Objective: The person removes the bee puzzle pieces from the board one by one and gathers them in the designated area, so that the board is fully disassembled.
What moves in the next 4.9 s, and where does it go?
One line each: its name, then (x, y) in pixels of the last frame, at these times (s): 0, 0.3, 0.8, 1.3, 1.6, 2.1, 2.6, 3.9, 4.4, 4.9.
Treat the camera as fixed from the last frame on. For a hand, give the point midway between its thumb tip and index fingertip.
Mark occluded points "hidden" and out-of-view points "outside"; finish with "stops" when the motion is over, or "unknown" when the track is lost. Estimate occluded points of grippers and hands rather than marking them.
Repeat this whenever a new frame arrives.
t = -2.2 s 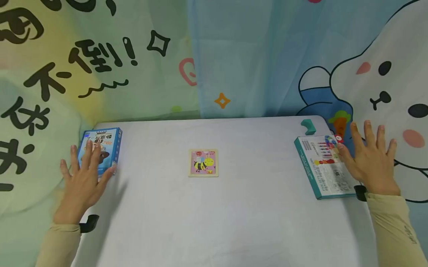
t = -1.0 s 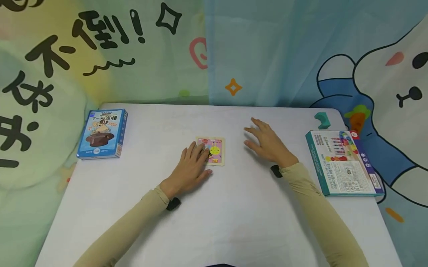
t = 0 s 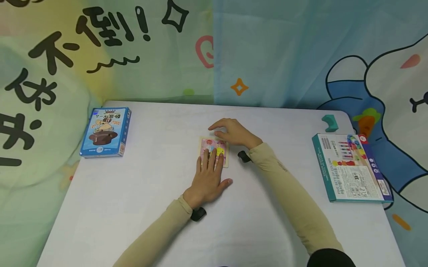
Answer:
right hand: (218, 131) (213, 136) (209, 141) stops

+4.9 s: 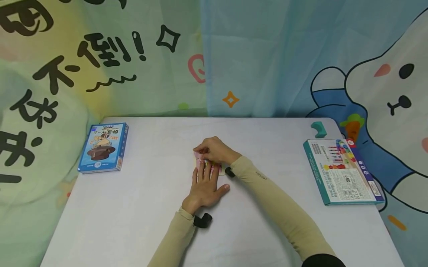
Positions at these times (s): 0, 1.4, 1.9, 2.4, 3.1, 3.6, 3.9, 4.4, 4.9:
pink corner puzzle piece: (199, 155) (227, 139) (237, 140) (237, 143) (237, 143) (236, 143) (237, 143) (237, 142) hidden
right hand: (203, 153) (232, 138) (243, 139) (243, 142) (243, 143) (244, 142) (243, 142) (244, 142) (225, 142)

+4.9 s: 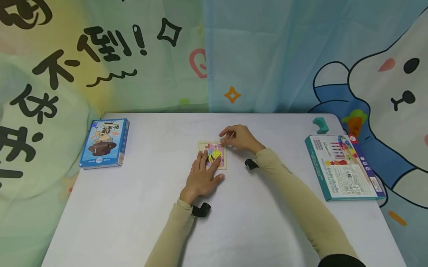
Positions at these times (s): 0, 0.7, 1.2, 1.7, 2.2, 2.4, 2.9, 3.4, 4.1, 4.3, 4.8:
pink and red edge puzzle piece: (211, 146) (212, 145) (212, 144) (212, 145) (212, 144) (212, 143) (213, 141) (222, 134) (245, 134) (249, 135) (252, 137)
right hand: (226, 139) (214, 145) (215, 145) (215, 144) (215, 144) (216, 143) (218, 141) (228, 134) (253, 133) (256, 134) (260, 137)

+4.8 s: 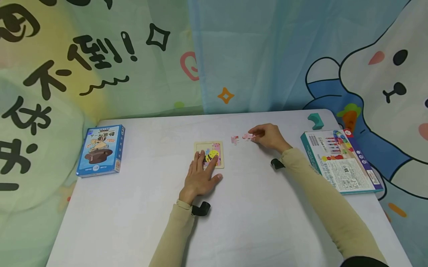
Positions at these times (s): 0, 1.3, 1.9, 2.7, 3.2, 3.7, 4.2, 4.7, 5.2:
right hand: (256, 136) (253, 137) (253, 137) (237, 136) (223, 145) (220, 145) stops

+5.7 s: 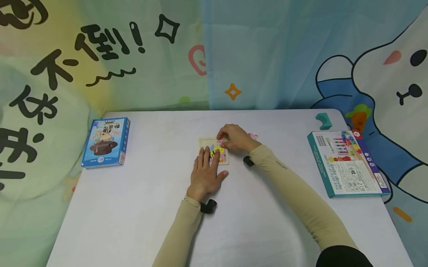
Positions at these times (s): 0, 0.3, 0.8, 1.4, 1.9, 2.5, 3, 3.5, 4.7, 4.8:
pink and yellow corner puzzle piece: (221, 142) (221, 142) (221, 142) (222, 140) (245, 133) (266, 132) (266, 135) stops
right hand: (225, 142) (224, 141) (224, 142) (226, 141) (250, 132) (271, 131) (270, 134) (269, 134) (218, 142) (214, 143)

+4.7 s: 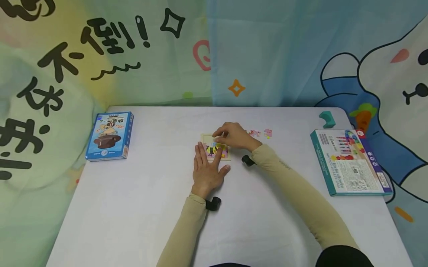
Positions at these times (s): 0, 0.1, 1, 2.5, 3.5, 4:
bee tail puzzle piece: (208, 148) (208, 148) (208, 148) (209, 146) (209, 138) (228, 134)
right hand: (220, 139) (216, 140) (213, 144) (214, 145) (216, 136) (232, 130)

